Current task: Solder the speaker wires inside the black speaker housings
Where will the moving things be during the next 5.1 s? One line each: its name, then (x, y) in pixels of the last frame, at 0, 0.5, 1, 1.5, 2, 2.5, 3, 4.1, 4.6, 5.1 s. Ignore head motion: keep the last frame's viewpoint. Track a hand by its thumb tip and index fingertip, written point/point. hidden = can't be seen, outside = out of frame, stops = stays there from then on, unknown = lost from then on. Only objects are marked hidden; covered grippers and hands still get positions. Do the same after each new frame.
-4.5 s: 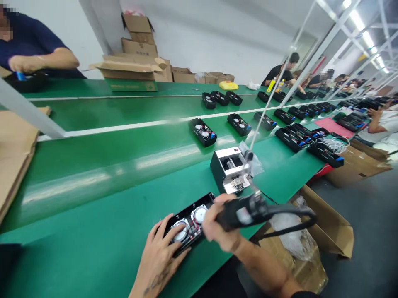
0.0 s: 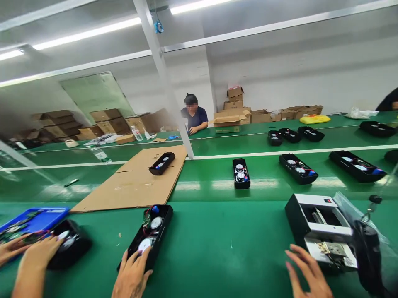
black speaker housing with two drivers: (148, 238) (220, 260) (249, 262) (252, 260) (245, 262) (251, 264) (253, 266) (253, 250) stops
left hand: (148, 264)/(150, 249) (250, 278)/(254, 266) (220, 268)/(228, 274) (239, 259)/(241, 260) (221, 243)/(223, 239) (235, 277)/(234, 266) (236, 281)/(245, 277) (244, 267)/(238, 253) (245, 269)/(234, 256) (245, 271)/(236, 260)
right hand: (290, 265)/(285, 254) (241, 289)/(252, 258) outside/(269, 241) (278, 268)/(271, 257) (258, 261)/(254, 255) (265, 277)/(256, 279) (260, 288)/(249, 289) (249, 263)/(242, 248) (246, 269)/(242, 251) unknown

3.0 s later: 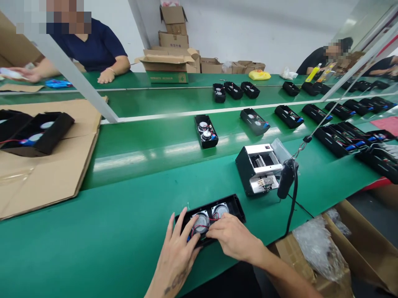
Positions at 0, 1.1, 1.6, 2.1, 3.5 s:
black electric screwdriver: (286, 179) (286, 179) (286, 179) (286, 179) (293, 186)
black speaker housing with two drivers: (208, 219) (208, 210) (209, 212) (208, 212) (214, 219)
left hand: (193, 239)/(201, 232) (200, 227)/(193, 216) (201, 229)/(189, 223) (201, 229)/(192, 224) (201, 240)/(199, 239)
right hand: (215, 234)/(206, 240) (204, 221)/(197, 212) (202, 227)/(197, 214) unknown

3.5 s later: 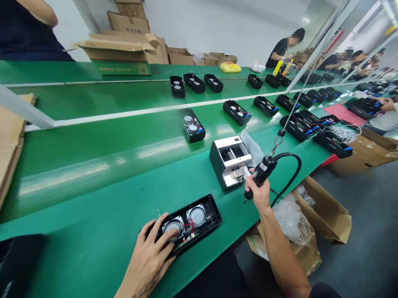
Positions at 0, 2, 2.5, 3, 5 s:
black electric screwdriver: (261, 175) hidden hidden (256, 202) hidden
black speaker housing with two drivers: (185, 224) (190, 217) (191, 217) (186, 220) (182, 226)
left hand: (176, 249)/(172, 249) (185, 235)/(188, 235) (184, 236)/(192, 228) (181, 236)/(182, 238) (196, 230)/(203, 227)

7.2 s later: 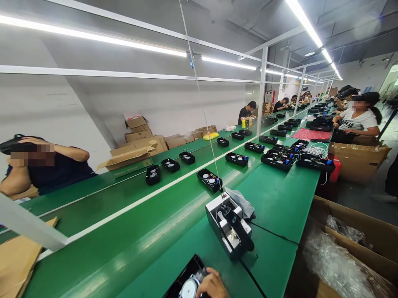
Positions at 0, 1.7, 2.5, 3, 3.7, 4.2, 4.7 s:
black speaker housing with two drivers: (187, 283) (158, 223) stops
right hand: outside outside outside/(223, 282) outside outside outside outside

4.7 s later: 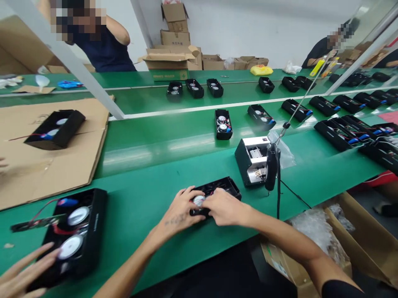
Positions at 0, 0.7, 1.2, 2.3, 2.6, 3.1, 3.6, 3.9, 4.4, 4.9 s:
black electric screwdriver: (272, 168) (272, 168) (273, 165) (292, 181) (247, 195) (231, 201) (284, 177) (312, 165) (289, 186) (267, 185)
black speaker housing with two drivers: (213, 197) (210, 198) (210, 206) (216, 197) (215, 195) (215, 194) (212, 194) (211, 198) stops
left hand: (202, 219)/(204, 213) (203, 215)/(199, 214) (205, 226)/(200, 223) (210, 210)/(209, 211) (213, 210)/(216, 205) (210, 207)/(218, 198) (207, 208)/(210, 206) (203, 210)/(203, 208) (219, 207)/(220, 206) (219, 206)/(220, 206)
right hand: (211, 213)/(203, 211) (205, 213)/(199, 206) (265, 174)/(278, 168) (264, 187)/(269, 175) (215, 203)/(223, 189) (202, 210)/(211, 201) unknown

